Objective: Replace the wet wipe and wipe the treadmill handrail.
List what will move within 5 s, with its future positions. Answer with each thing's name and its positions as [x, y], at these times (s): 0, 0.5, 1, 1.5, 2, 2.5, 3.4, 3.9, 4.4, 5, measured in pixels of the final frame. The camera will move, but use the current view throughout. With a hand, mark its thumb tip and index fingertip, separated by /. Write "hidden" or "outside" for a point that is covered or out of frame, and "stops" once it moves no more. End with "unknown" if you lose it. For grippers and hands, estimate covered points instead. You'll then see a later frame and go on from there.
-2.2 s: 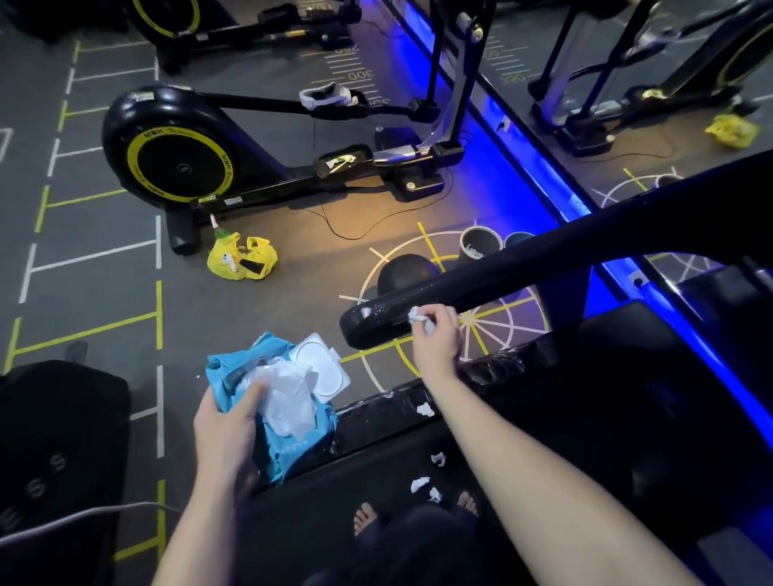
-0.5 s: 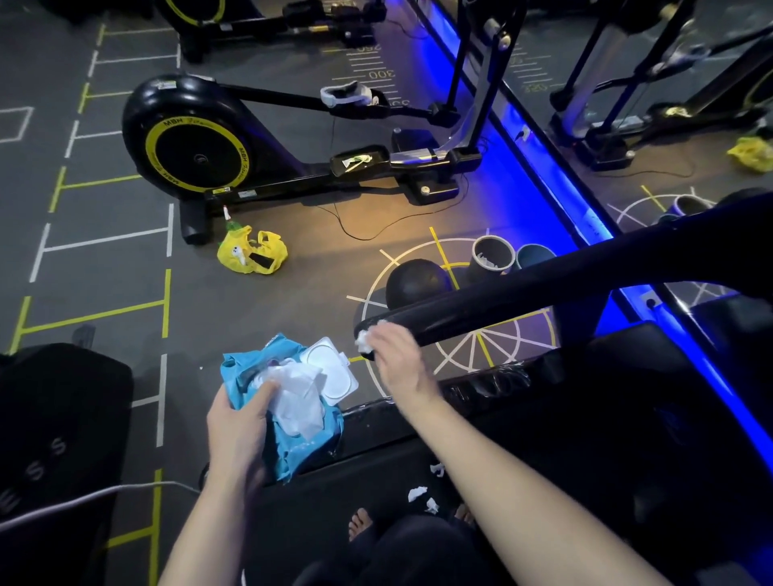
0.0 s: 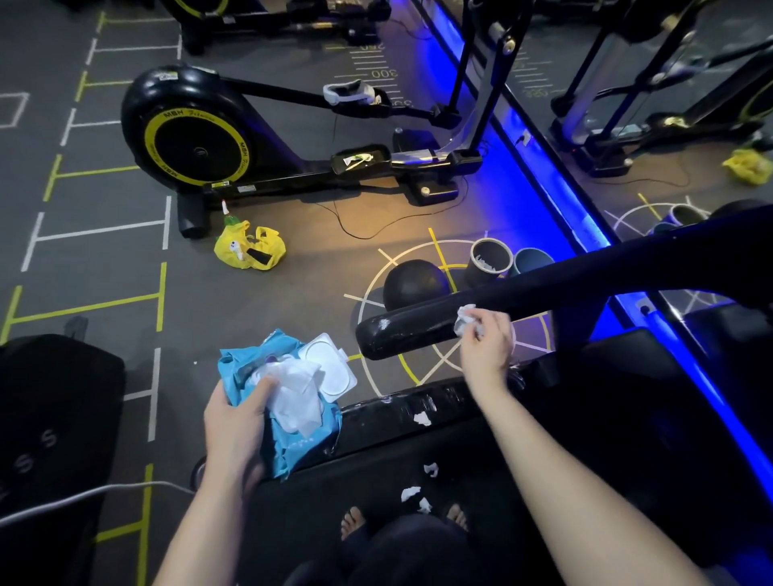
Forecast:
blue wet wipe pack: [283, 401] [278, 404] [281, 406] [283, 405] [286, 406] [297, 398] [278, 415] [270, 411] [273, 402] [281, 409]
small crumpled wipe scrap: [466, 318] [413, 339] [427, 343] [474, 315] [447, 322] [412, 344] [386, 344] [371, 344] [442, 311] [416, 398]
large white wet wipe: [292, 393] [289, 396] [290, 398] [293, 396] [297, 398] [309, 389] [287, 406] [281, 402] [284, 393] [293, 400]
left hand: [274, 378]/[266, 363] [268, 380]/[259, 365] [272, 379]/[263, 367] [273, 379]/[265, 365] [277, 381]/[269, 367] [288, 373]/[279, 359] [266, 390]/[255, 378] [258, 388]/[247, 375] [262, 378]/[251, 366] [273, 386]/[261, 372]
right hand: [475, 331]/[468, 317] [417, 350]/[409, 339] [433, 350]/[429, 336] [496, 318]/[486, 312] [450, 330]/[448, 321] [416, 353]/[420, 333] [362, 367]/[364, 369] [371, 362]/[368, 358] [445, 301]/[443, 301] [419, 398]/[416, 391]

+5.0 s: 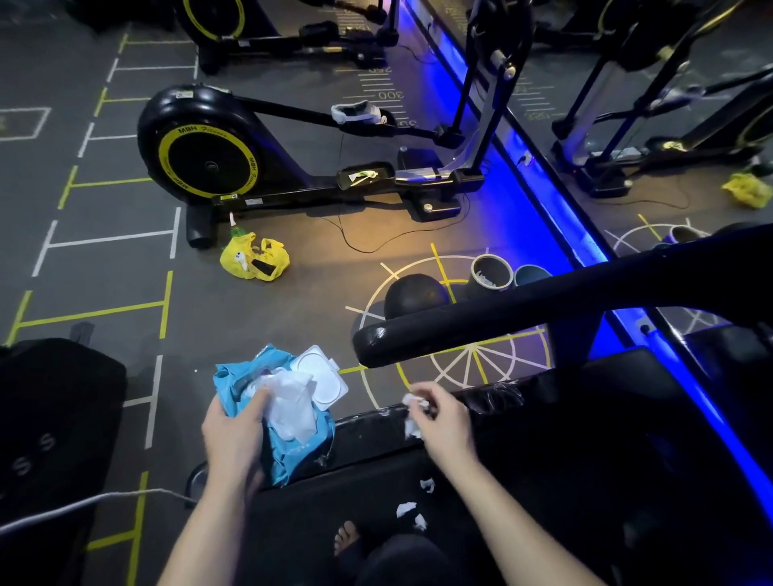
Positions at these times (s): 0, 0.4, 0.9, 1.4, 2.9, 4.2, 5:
blue wet wipe pack: [277, 411] [358, 422] [446, 457] [456, 459] [469, 354] [460, 340] [299, 407]
small crumpled wipe scrap: [413, 411] [491, 480] [433, 505] stops
large white wet wipe: [289, 402] [369, 415] [458, 450] [506, 437] [668, 251] [532, 296] [418, 322]
left hand: [270, 388]/[260, 374] [352, 401]/[344, 388] [439, 422]/[436, 412] [474, 427]/[455, 407] [465, 323]/[452, 319] [450, 312]/[439, 306] [289, 381]/[269, 377]
right hand: [412, 405]/[409, 398] [502, 471]/[506, 463] [486, 454]/[486, 420] [544, 408]/[545, 414] [671, 262]/[662, 256] [546, 306]/[529, 275] [411, 369]/[415, 313]

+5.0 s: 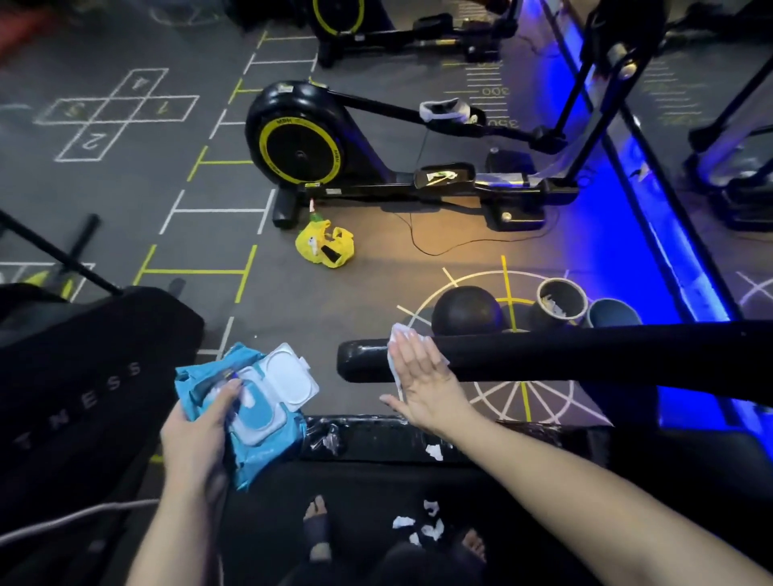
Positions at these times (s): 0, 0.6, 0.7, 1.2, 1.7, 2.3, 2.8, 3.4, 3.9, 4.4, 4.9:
blue wet wipe pack: [245, 408] [247, 363] [249, 362] [251, 369] [248, 377] [227, 374] [231, 377] [232, 364] [242, 354] [279, 360] [237, 338]
large white wet wipe: [403, 348] [367, 346] [365, 343] [463, 354] [324, 392] [369, 362] [410, 386] [402, 403] [387, 382] [423, 374] [378, 346]
left hand: [238, 382]/[228, 373] [248, 337]/[246, 328] [252, 336]/[248, 327] [252, 342]/[250, 335] [253, 347]/[247, 340] [228, 347]/[222, 338] [232, 348]/[232, 342] [231, 334]/[228, 326] [247, 326]/[241, 320] [284, 328]/[284, 321] [237, 312]/[242, 308]
right hand: [384, 394]/[402, 338] [322, 361]/[339, 355] [333, 368]/[339, 354] [444, 367]/[466, 354] [333, 394]/[324, 382] [344, 359]/[364, 344] [425, 392]/[432, 395] [418, 404]/[417, 405] [415, 393]/[410, 391] [412, 364]/[415, 367] [362, 361]/[367, 350]

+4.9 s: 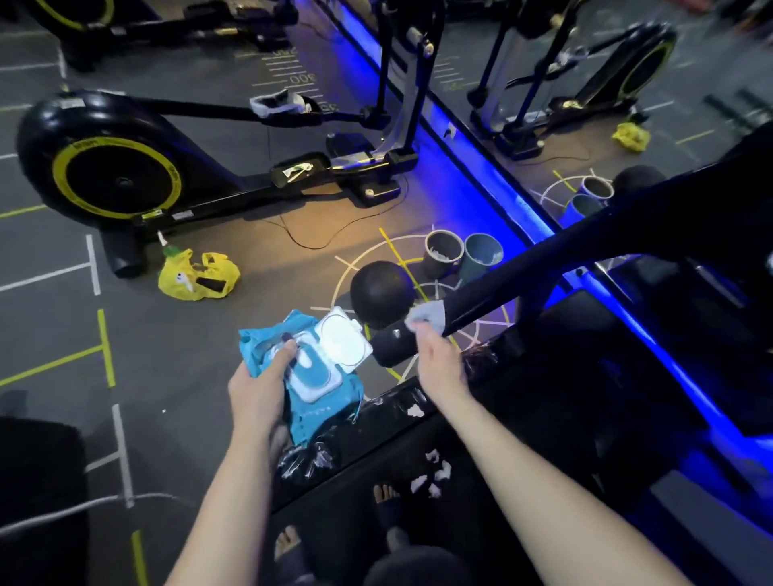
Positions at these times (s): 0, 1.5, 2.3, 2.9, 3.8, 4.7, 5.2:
blue wet wipe pack: [304, 371] [354, 307] [351, 294] [331, 307] [438, 335] outside outside
large white wet wipe: [426, 318] [468, 349] [468, 333] [410, 356] [564, 418] outside outside
left hand: [296, 344]/[288, 342] [354, 277]/[343, 279] [349, 264]/[337, 265] [326, 280]/[317, 278] [442, 302]/[433, 291] outside outside
right hand: [423, 335]/[412, 327] [480, 324]/[471, 333] [479, 319]/[476, 329] [400, 353]/[415, 360] [609, 409]/[584, 396] outside outside

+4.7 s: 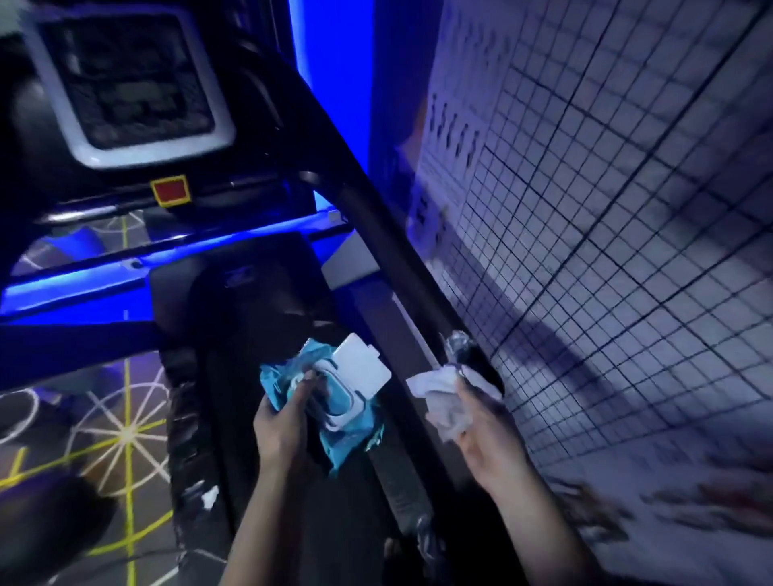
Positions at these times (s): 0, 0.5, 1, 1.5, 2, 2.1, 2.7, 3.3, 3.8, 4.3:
blue wet wipe pack: [329, 396] [346, 351] [370, 322] [384, 371] [409, 430] [413, 433] [421, 447] [425, 425] [421, 440] [424, 444]
large white wet wipe: [449, 396] [453, 347] [486, 304] [510, 308] [469, 329] [470, 333] [491, 350] [523, 364] [508, 353] [474, 356]
left hand: [313, 377]/[306, 377] [338, 330]/[332, 329] [362, 300]/[352, 301] [369, 359]/[358, 360] [397, 419]/[386, 418] [403, 424]/[388, 419] [409, 439]/[395, 435] [415, 416]/[397, 413] [411, 434]/[391, 435] [410, 441]/[394, 439]
right hand: [453, 378]/[436, 382] [468, 330]/[451, 331] [499, 287]/[489, 285] [519, 294]/[506, 289] [474, 333]/[459, 330] [473, 339]/[458, 332] [495, 353]/[478, 350] [530, 356]/[514, 354] [511, 347]/[495, 343] [479, 354]/[460, 335]

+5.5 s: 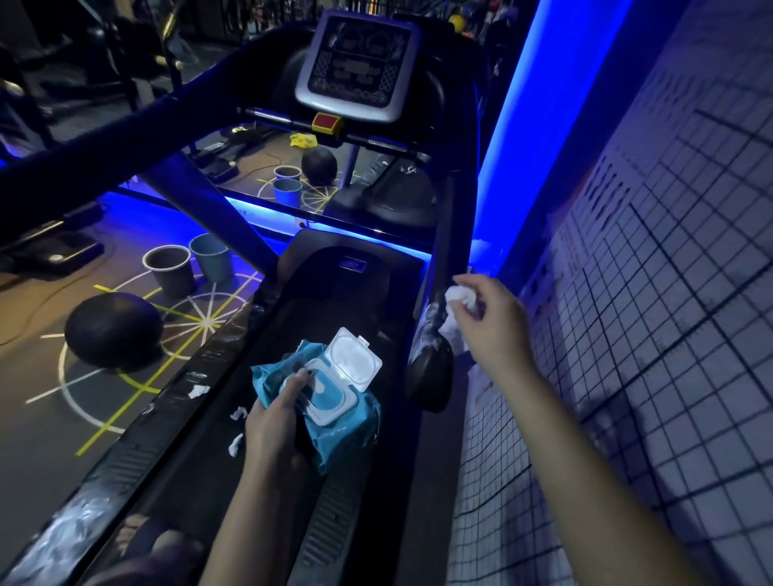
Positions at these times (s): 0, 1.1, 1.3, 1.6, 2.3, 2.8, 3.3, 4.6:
blue wet wipe pack: [321, 401] [329, 395] [326, 403] [331, 407] [336, 394] [336, 386] [341, 375] [335, 373]
large white wet wipe: [459, 312] [421, 320] [456, 273] [429, 291] [421, 294] [455, 291] [421, 317] [438, 339]
left hand: [307, 367]/[303, 373] [317, 362]/[311, 367] [311, 363]/[307, 375] [320, 379]/[318, 376] [323, 368]/[317, 367] [321, 357]/[317, 356] [326, 346]/[322, 344] [321, 349]/[317, 346]
right hand: [454, 302]/[455, 282] [432, 302]/[413, 297] [466, 254]/[454, 247] [429, 296]/[418, 293] [427, 306]/[408, 305] [456, 270]/[450, 259] [439, 332]/[409, 334] [427, 327]/[420, 348]

